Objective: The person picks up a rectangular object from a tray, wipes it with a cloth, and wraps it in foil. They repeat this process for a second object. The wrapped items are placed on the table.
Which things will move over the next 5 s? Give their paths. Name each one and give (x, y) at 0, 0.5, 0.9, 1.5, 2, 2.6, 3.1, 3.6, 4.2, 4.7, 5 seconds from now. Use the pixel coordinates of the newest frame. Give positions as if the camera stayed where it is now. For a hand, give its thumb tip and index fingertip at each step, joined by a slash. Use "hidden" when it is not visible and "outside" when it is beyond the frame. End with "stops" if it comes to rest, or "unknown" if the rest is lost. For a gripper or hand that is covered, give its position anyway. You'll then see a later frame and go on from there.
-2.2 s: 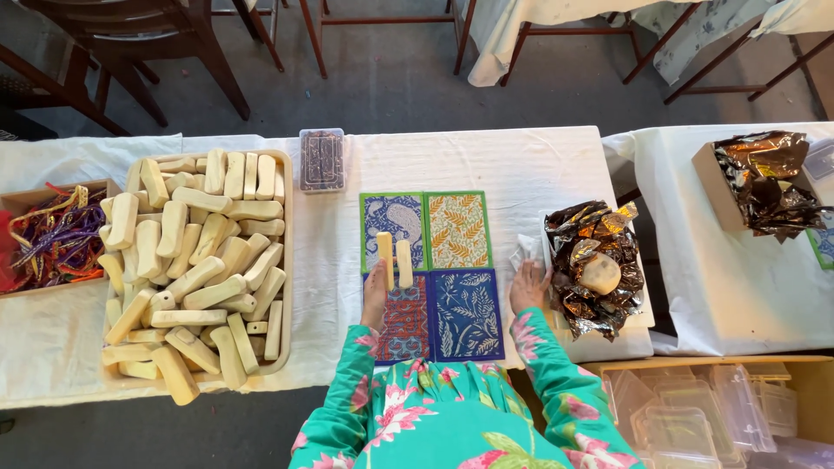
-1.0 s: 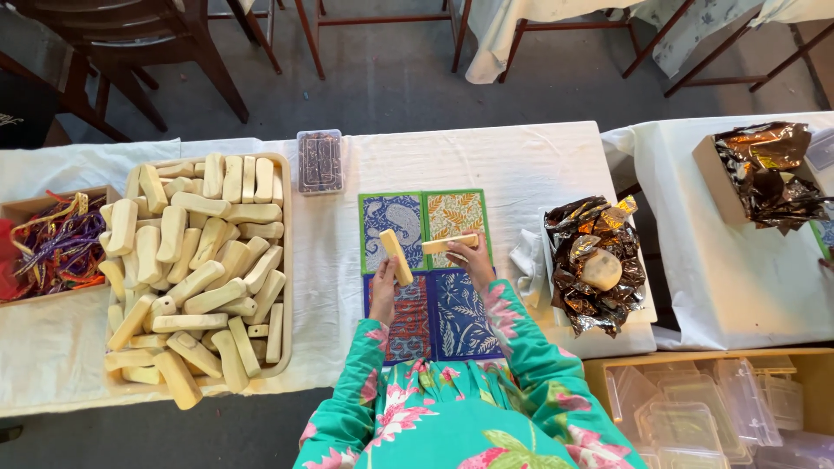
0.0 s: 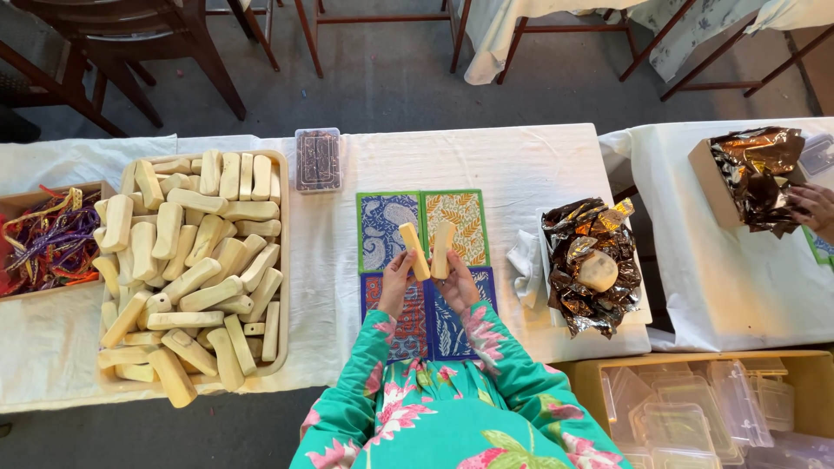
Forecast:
pale wooden block: (414, 251) (424, 255) (421, 253) (425, 244) (426, 257) (427, 258) (439, 250) (431, 260) stops
left hand: (413, 252)/(419, 251) (426, 256)/(423, 248) (428, 260)/(421, 248) (426, 259)/(422, 233) (415, 272)/(416, 232) (413, 270)/(413, 237) (425, 272)/(433, 234) (422, 269)/(425, 246) (415, 268)/(414, 245) stops
right hand: (453, 252)/(439, 248) (435, 260)/(439, 246) (435, 265)/(439, 248) (439, 266)/(428, 233) (441, 263)/(434, 245) (442, 266)/(439, 246) (449, 260)/(444, 251) (440, 269)/(435, 242) (443, 269)/(439, 243) (442, 267)/(438, 241) (442, 270)/(436, 236)

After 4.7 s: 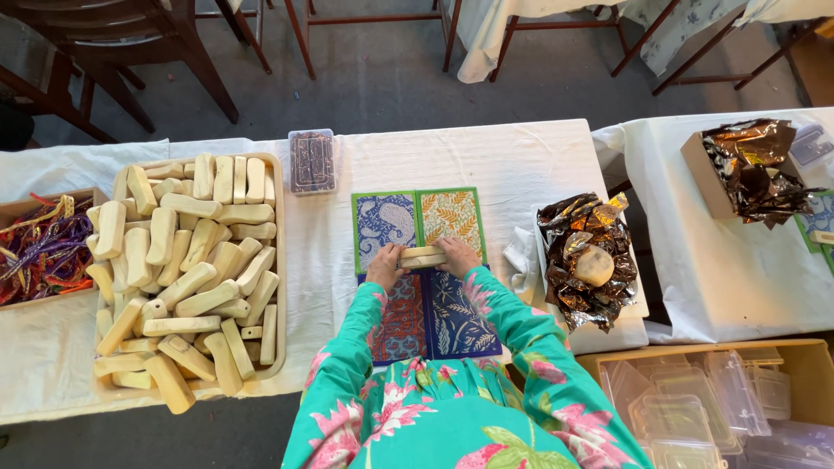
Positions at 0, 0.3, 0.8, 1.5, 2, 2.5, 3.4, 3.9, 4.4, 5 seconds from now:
brown and silver foil sheet: hidden hidden hidden (598, 217) (592, 224) (455, 232) (436, 210) (424, 236) (435, 236) (428, 239)
left hand: (408, 272)/(406, 248) (413, 275)/(409, 244) (416, 276)/(411, 242) (416, 273)/(410, 240) (423, 274)/(407, 239) (429, 233)/(426, 221) (374, 243)/(367, 236) (393, 239)/(381, 222) (410, 257)/(413, 246) (413, 252)/(404, 234)
right hand: (436, 269)/(432, 243) (437, 272)/(430, 237) (457, 254)/(471, 224) (582, 212)/(602, 207) (588, 236)/(602, 208) (451, 241)/(466, 204) (471, 226)/(475, 209) (455, 223)/(456, 213) (458, 216)/(457, 200) (441, 233)/(467, 201)

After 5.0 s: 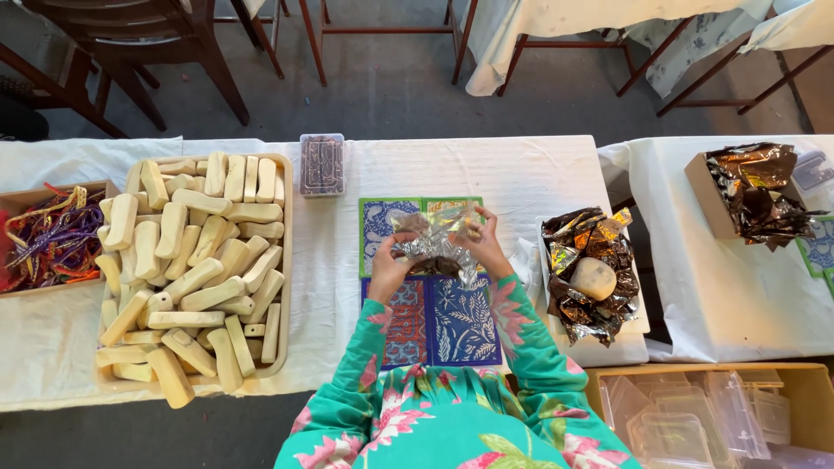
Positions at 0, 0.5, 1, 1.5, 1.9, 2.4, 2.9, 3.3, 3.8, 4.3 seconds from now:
brown and silver foil sheet: (438, 242) (439, 245) (434, 219) (448, 216) (437, 218) (419, 214) (437, 260) (443, 241) (432, 225) (432, 219)
left hand: (423, 255)/(414, 237) (414, 259)/(404, 225) (415, 243)/(390, 203) (395, 256)/(388, 228) (406, 237)/(406, 224) (404, 251)/(385, 213) (420, 280)/(434, 226) (390, 250)/(374, 212) (391, 237)/(366, 218) (388, 250)/(354, 216)
right hand: (451, 238)/(478, 207) (472, 235)/(485, 231) (471, 232)/(470, 219) (473, 242)/(484, 202) (464, 247)/(469, 206) (465, 248)/(462, 218) (444, 226)/(454, 163) (472, 208)/(470, 200) (482, 199)/(485, 191) (478, 217)/(492, 197)

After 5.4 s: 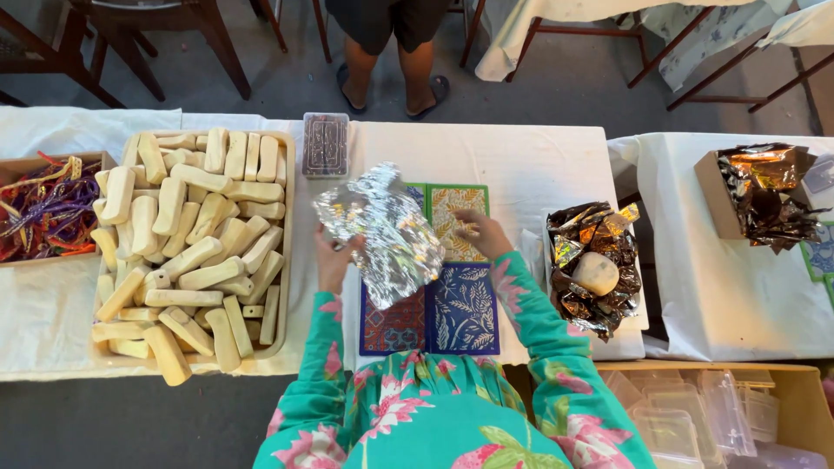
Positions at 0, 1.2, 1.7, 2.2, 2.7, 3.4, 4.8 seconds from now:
brown and silver foil sheet: (380, 234) (449, 250) (444, 258) stops
left hand: (364, 241)/(330, 221) (421, 249)/(401, 221) (423, 281)/(413, 252) (422, 290)/(399, 259) (425, 278)/(417, 243) (429, 266)/(429, 243) (420, 295)/(417, 292)
right hand: (455, 233)/(455, 211) (448, 265)/(452, 238) (451, 275)/(450, 248) (450, 268)/(447, 243) (454, 272)/(454, 242) (458, 268)/(458, 242) (469, 324)/(470, 281)

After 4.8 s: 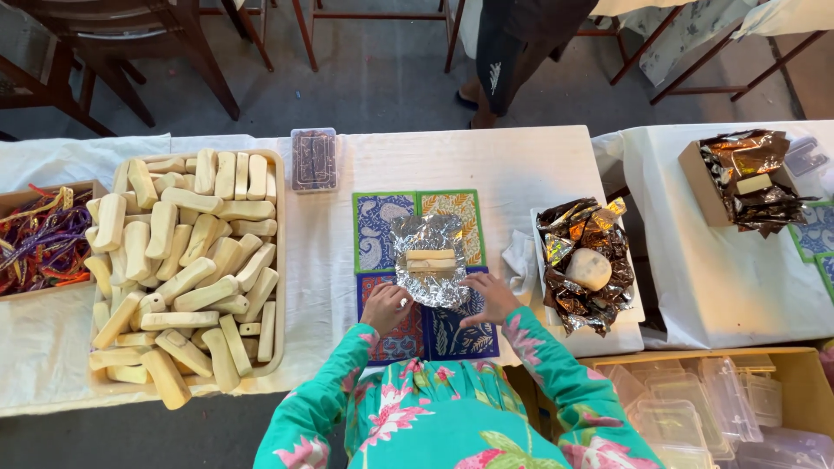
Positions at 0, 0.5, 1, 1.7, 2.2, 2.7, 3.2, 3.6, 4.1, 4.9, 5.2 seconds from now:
left hand: (412, 301)/(408, 298) (415, 308)/(406, 280) (408, 288)/(405, 283) (417, 280)/(402, 244) (420, 272)/(418, 255) (408, 263)/(403, 261) (426, 266)/(426, 250) (429, 281)/(428, 255) (429, 282)/(426, 258) (415, 289)/(406, 259) (418, 244)/(406, 221)
right hand: (462, 327)/(460, 284) (475, 279)/(476, 273) (467, 322)/(455, 265) (462, 257)/(461, 255) (446, 261)/(451, 250) (444, 255)/(446, 253) (443, 253)/(450, 249) (442, 253)/(448, 253) (427, 284)/(427, 256) (440, 283)/(438, 257) (440, 284)/(438, 257)

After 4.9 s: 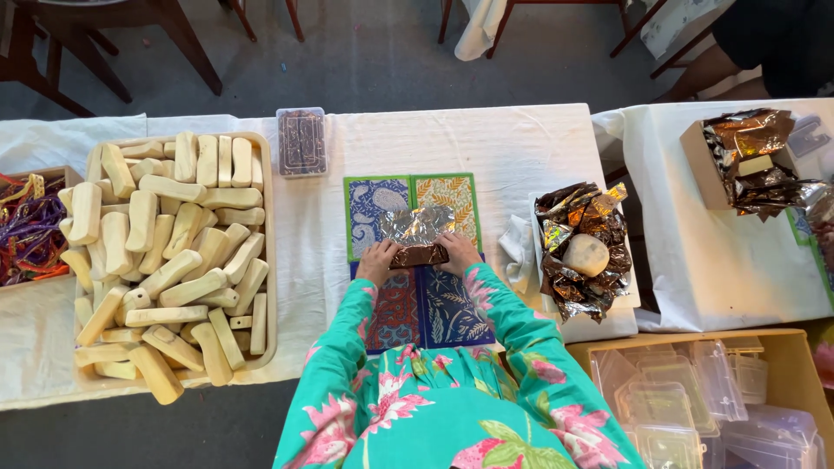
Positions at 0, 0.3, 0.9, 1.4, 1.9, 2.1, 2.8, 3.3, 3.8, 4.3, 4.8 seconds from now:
left hand: (410, 274)/(401, 244) (413, 229)/(401, 205) (419, 247)/(410, 216) (409, 249)/(397, 238) (410, 245)/(405, 222) (411, 245)/(406, 227) (410, 244)/(409, 230) (409, 244)/(409, 233) (410, 243)/(411, 234) (409, 242)/(409, 241) (402, 250)/(410, 244)
right hand: (436, 269)/(433, 242) (435, 269)/(433, 241) (436, 270)/(435, 242) (433, 271)/(432, 243) (429, 264)/(447, 220) (442, 246)/(474, 192) (458, 236)/(465, 214) (469, 232)/(472, 226) (440, 248)/(446, 209) (444, 248)/(440, 242) (444, 265)/(435, 243)

